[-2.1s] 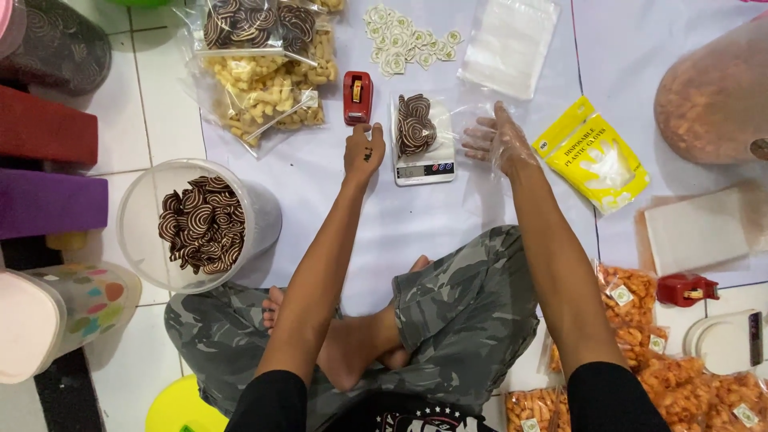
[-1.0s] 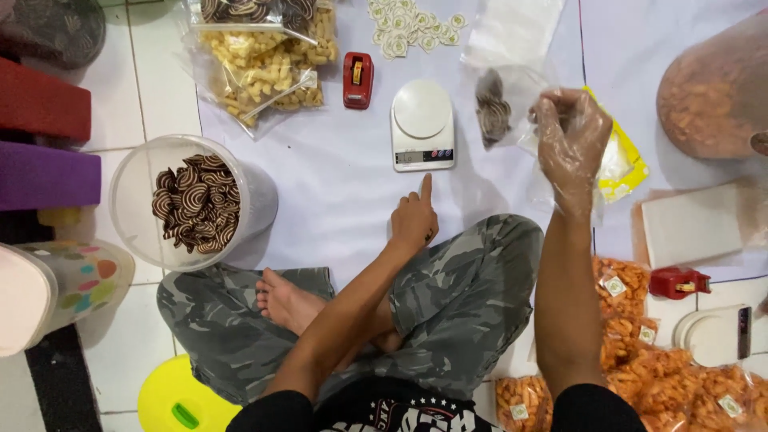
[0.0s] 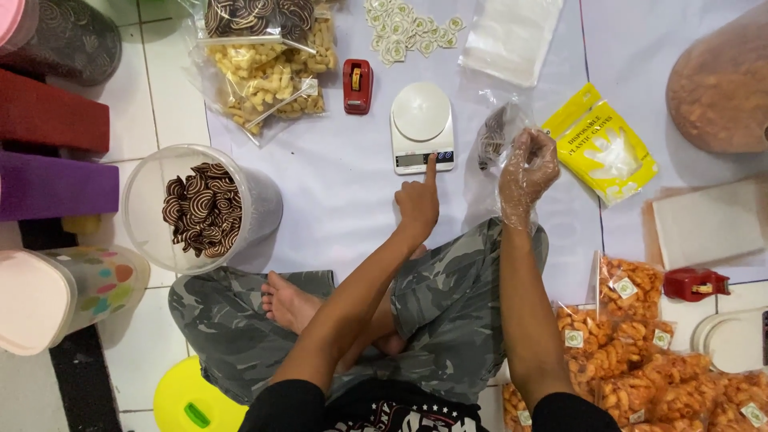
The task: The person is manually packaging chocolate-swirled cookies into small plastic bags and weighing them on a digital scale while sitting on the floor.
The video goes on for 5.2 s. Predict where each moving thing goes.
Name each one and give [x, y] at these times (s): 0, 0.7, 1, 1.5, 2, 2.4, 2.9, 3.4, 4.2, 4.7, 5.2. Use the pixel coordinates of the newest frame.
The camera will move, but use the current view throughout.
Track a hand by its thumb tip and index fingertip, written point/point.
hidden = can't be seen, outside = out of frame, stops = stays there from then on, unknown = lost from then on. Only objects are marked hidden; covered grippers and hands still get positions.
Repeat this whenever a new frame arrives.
small clear plastic bag of chocolate-swirled cookies: [496, 136] [502, 139] [500, 140] [502, 140] [485, 136] [406, 104] [414, 108] [415, 109] [413, 109] [378, 207] [299, 221]
left hand: [427, 196]/[430, 158] [427, 194]/[432, 159] [426, 194]/[433, 160] [426, 199]/[431, 161] [434, 205]/[422, 171] [396, 217]/[381, 191] [396, 230]/[381, 204] [394, 232]/[380, 206] [395, 226]/[380, 203] [346, 206]/[388, 200] [278, 225]/[278, 200]
right hand: [526, 132]/[528, 131] [532, 133]/[532, 131] [532, 133]/[531, 131] [534, 133]/[534, 131] [504, 117]/[506, 115] [453, 77]/[455, 77] [465, 114]/[470, 112] [468, 104]/[481, 119] [451, 111]/[452, 111] [408, 152]/[413, 178] [335, 206]/[350, 193]

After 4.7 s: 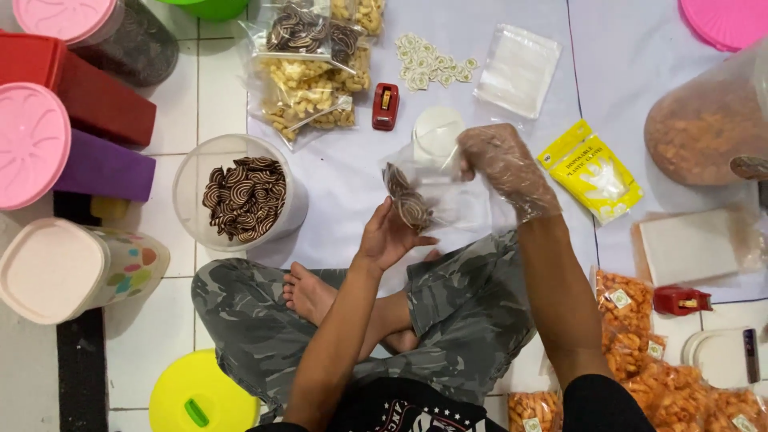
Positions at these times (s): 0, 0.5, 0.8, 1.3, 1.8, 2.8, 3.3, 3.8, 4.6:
small clear plastic bag of chocolate-swirled cookies: [414, 198] [343, 205] [302, 205] [261, 209] [236, 212] [299, 223] [386, 202] [412, 195] [396, 210]
left hand: [388, 193]/[424, 192] [326, 206]/[325, 186] [305, 230]/[295, 198] [258, 236]/[248, 201] [252, 235]/[242, 210] [283, 220]/[340, 219] [344, 246]/[337, 206] [377, 186]/[357, 189] [407, 173]/[392, 181]
right hand: [457, 139]/[459, 161] [397, 176]/[409, 167] [347, 188]/[346, 184] [283, 194]/[282, 185] [237, 233]/[240, 214] [267, 197]/[262, 183] [392, 182]/[398, 177] [451, 147]/[454, 152] [452, 151]/[460, 137]

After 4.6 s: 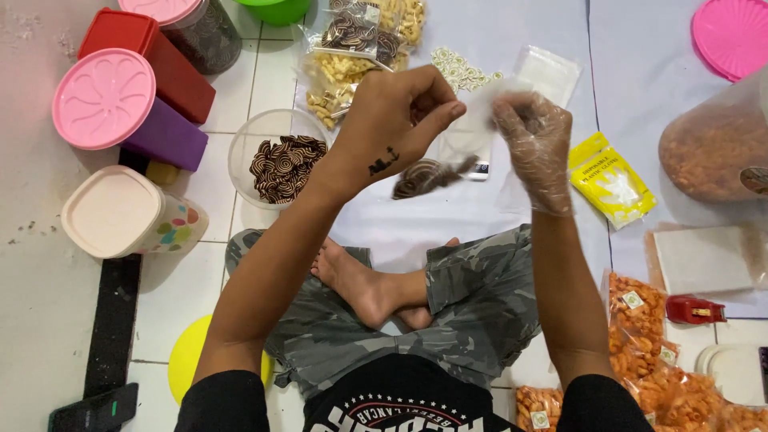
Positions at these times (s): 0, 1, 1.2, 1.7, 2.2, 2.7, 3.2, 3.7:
small clear plastic bag of chocolate-swirled cookies: [438, 166] [398, 144] [379, 156] [394, 164] [395, 167] [412, 160] [397, 179] [387, 170]
left hand: [463, 105]/[448, 113] [368, 133]/[358, 82] [367, 150]/[376, 133] [368, 161]/[354, 134] [400, 117]/[395, 116] [415, 123]/[409, 122] [412, 132]/[401, 133] [295, 250]/[238, 237]
right hand: [495, 107]/[500, 101] [420, 168]/[399, 149] [418, 141]/[387, 156] [415, 138]/[413, 146] [420, 147]/[419, 145] [425, 156]/[425, 142] [407, 161]/[410, 154] [408, 160]/[408, 161]

